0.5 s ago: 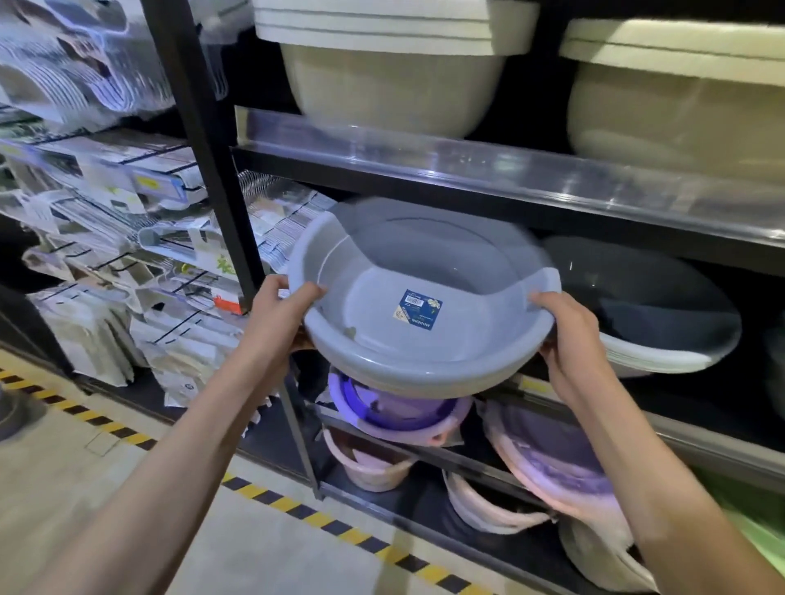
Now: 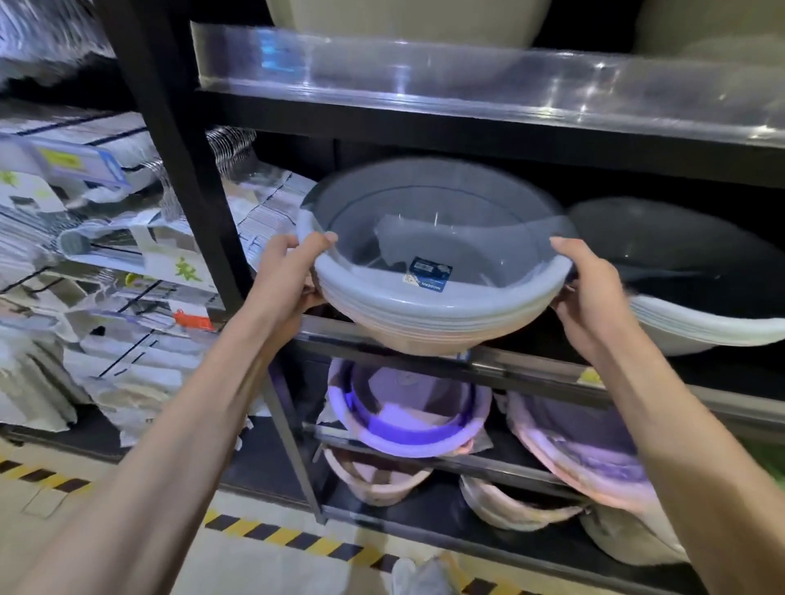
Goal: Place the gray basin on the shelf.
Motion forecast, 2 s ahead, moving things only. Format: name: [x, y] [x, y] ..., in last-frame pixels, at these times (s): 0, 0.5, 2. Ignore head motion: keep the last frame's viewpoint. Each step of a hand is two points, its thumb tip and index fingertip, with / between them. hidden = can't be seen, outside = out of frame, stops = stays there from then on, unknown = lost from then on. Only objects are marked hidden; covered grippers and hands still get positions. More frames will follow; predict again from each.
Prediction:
stack of plastic basins with gray top: [435, 258] [421, 243] [429, 239]
left hand: [334, 235]/[321, 246] [341, 233]/[332, 237] [372, 239]/[345, 256]
right hand: [548, 243]/[530, 250] [505, 249]/[507, 240] [495, 252]/[509, 244]

